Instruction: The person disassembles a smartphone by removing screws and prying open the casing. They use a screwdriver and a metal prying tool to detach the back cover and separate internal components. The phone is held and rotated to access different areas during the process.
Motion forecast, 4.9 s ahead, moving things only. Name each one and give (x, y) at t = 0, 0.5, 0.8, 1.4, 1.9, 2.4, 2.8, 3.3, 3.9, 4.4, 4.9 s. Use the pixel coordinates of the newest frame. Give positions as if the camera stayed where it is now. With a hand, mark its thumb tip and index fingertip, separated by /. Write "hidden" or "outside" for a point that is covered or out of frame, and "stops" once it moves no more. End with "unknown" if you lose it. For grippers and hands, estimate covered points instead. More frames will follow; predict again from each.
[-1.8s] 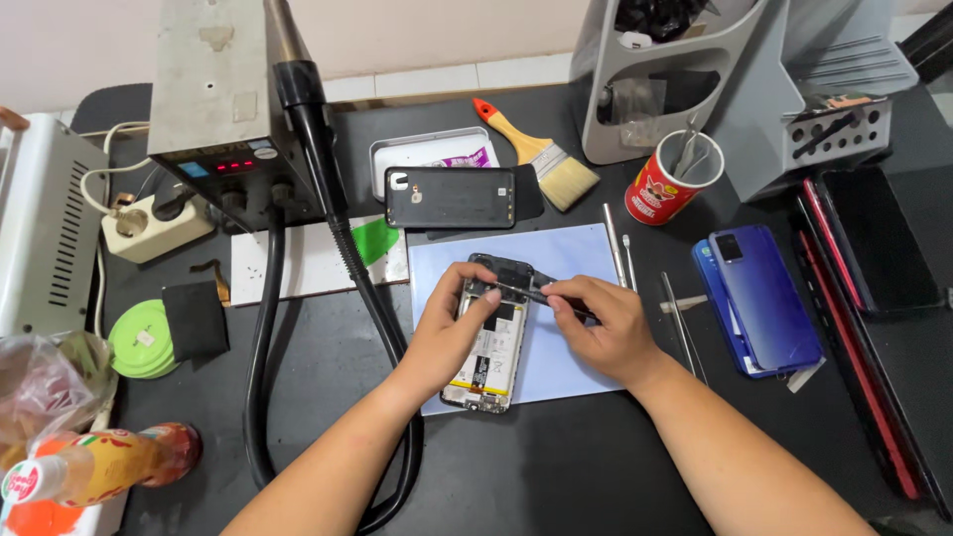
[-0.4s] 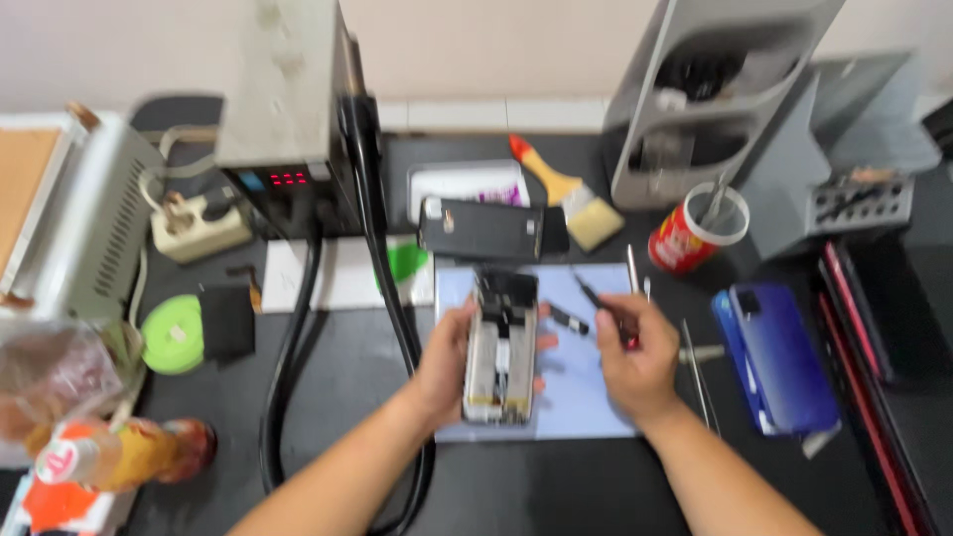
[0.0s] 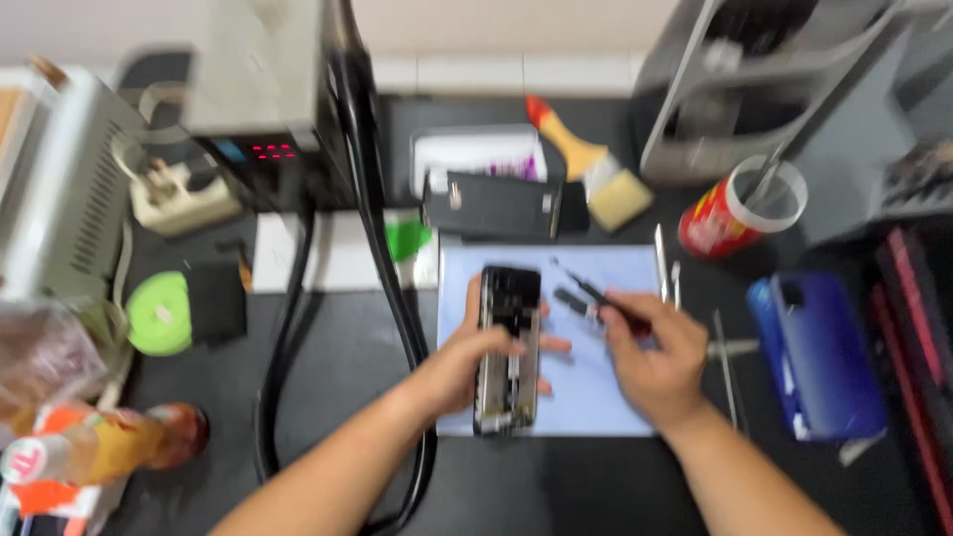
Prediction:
opened smartphone with exposed battery: (508, 351) (507, 353) (505, 352) (508, 360) (508, 364) (509, 366) (512, 371) (490, 359) (498, 372) (506, 344) (510, 342)
black precision screwdriver with red cap: (605, 301) (593, 315) (580, 317) (575, 330) (575, 335) (576, 340) (582, 352) (611, 355) (599, 348) (633, 308) (617, 335)
left hand: (513, 348)/(514, 275) (520, 359)/(526, 262) (516, 346)/(530, 261) (524, 366)/(532, 266) (527, 370)/(530, 272) (527, 386)/(531, 271) (531, 395)/(544, 281) (472, 370)/(538, 258) (472, 380)/(560, 287) (510, 305)/(546, 266) (516, 303)/(547, 267)
right hand: (606, 314)/(613, 295) (588, 321)/(593, 300) (586, 324)/(588, 307) (572, 341)/(592, 322) (574, 341)/(592, 326) (570, 343)/(593, 331) (578, 354)/(601, 350) (608, 363)/(640, 352) (598, 354)/(630, 348) (622, 316)/(649, 317) (624, 354)/(632, 338)

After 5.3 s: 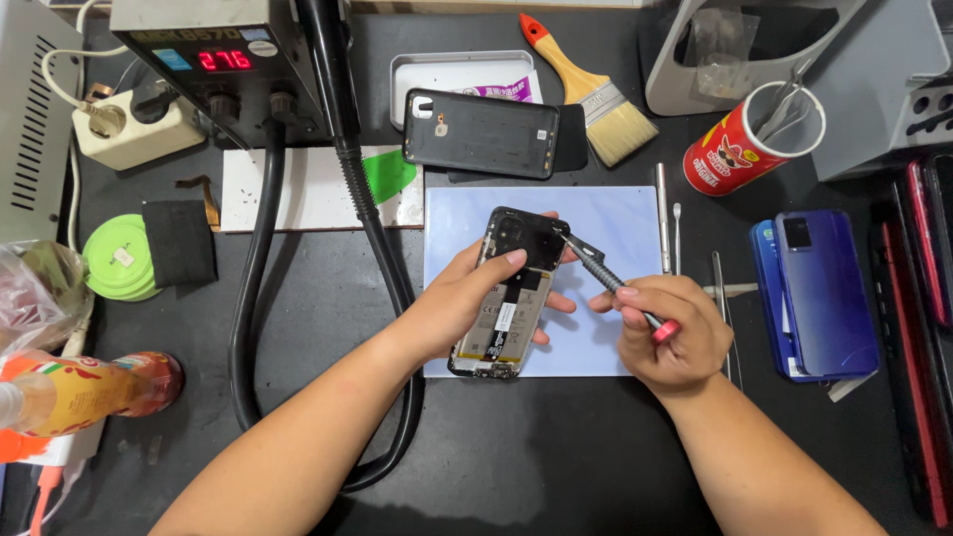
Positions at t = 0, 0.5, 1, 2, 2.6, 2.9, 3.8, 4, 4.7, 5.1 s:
opened smartphone with exposed battery: (508, 293) (506, 300) (504, 309) (495, 310) (498, 308) (497, 306) (497, 306) (497, 302) (499, 311) (500, 311)
black precision screwdriver with red cap: (614, 284) (617, 289) (608, 285) (582, 224) (602, 213) (603, 213) (573, 205) (557, 215) (585, 213) (585, 214)
left hand: (520, 252)/(552, 217) (521, 255)/(554, 228) (521, 264)/(557, 247) (502, 255)/(546, 253) (507, 256)/(547, 249) (505, 254)/(546, 247) (505, 251)/(543, 247) (504, 249)/(542, 252) stops
right hand: (620, 304)/(628, 288) (622, 301)/(633, 288) (613, 290)/(622, 280) (585, 223)/(646, 220) (606, 204)/(673, 203) (605, 202)/(669, 205) (552, 219)/(603, 186) (553, 230)/(593, 198) (594, 216)/(639, 185) (597, 220)/(633, 189)

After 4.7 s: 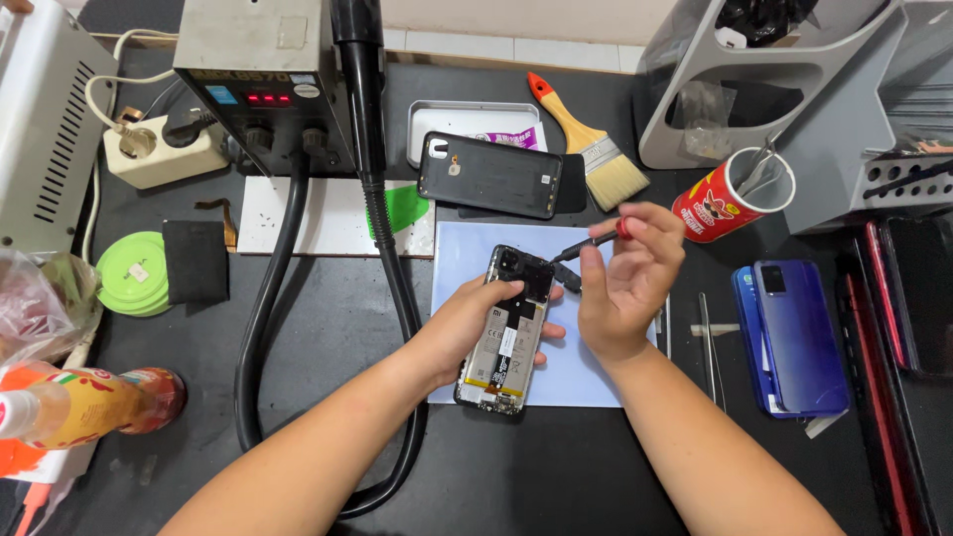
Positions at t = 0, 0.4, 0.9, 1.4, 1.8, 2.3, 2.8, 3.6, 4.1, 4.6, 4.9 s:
opened smartphone with exposed battery: (505, 331) (505, 331) (506, 330) (505, 331) (506, 331) (504, 329) (507, 319) (512, 324) (513, 325) (499, 306) (499, 306)
black precision screwdriver with red cap: (588, 244) (588, 245) (588, 245) (588, 239) (589, 238) (586, 238) (617, 222) (601, 228) (605, 230) (604, 240) (589, 254)
left hand: (517, 281)/(549, 283) (516, 281)/(548, 281) (518, 280)/(548, 278) (516, 279)/(548, 279) (516, 280)/(548, 278) (516, 280)/(549, 280) (513, 273)/(535, 259) (518, 280)/(543, 260) (521, 281)/(545, 263) (497, 259)/(516, 233) (496, 259)/(517, 233)
right hand: (595, 247)/(638, 222) (598, 251)/(632, 225) (589, 251)/(632, 224) (588, 244)/(626, 214) (580, 248)/(628, 214) (577, 245)/(628, 212) (623, 216)/(669, 186) (620, 215)/(652, 181) (624, 212)/(656, 184) (600, 238)/(657, 221) (585, 251)/(648, 241)

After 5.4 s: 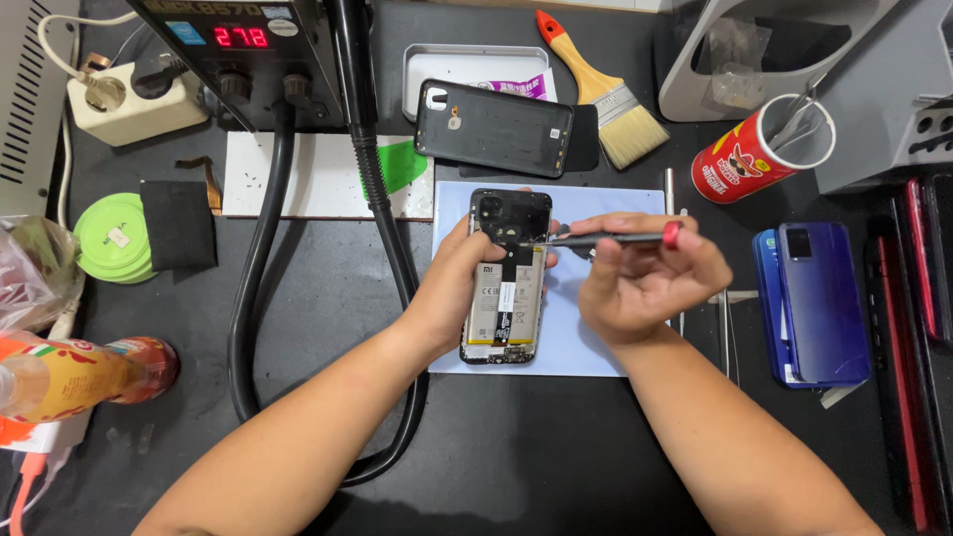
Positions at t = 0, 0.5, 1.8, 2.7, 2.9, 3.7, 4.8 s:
opened smartphone with exposed battery: (506, 277) (505, 277) (506, 286) (504, 285) (502, 287) (504, 282) (486, 264)
black precision screwdriver with red cap: (608, 238) (568, 259) (569, 251) (569, 224) (560, 225) (578, 217) (545, 214)
left hand: (499, 244)/(531, 200) (507, 260)/(531, 209) (522, 268)/(539, 226) (512, 255)/(526, 229) (511, 257)/(528, 228) (507, 253)/(525, 229) (477, 241)/(508, 199)
right hand: (600, 243)/(674, 230) (547, 265)/(616, 276) (585, 254)/(630, 247) (556, 237)/(608, 204) (555, 235)/(607, 194) (555, 230)/(624, 192) (559, 209)/(573, 190)

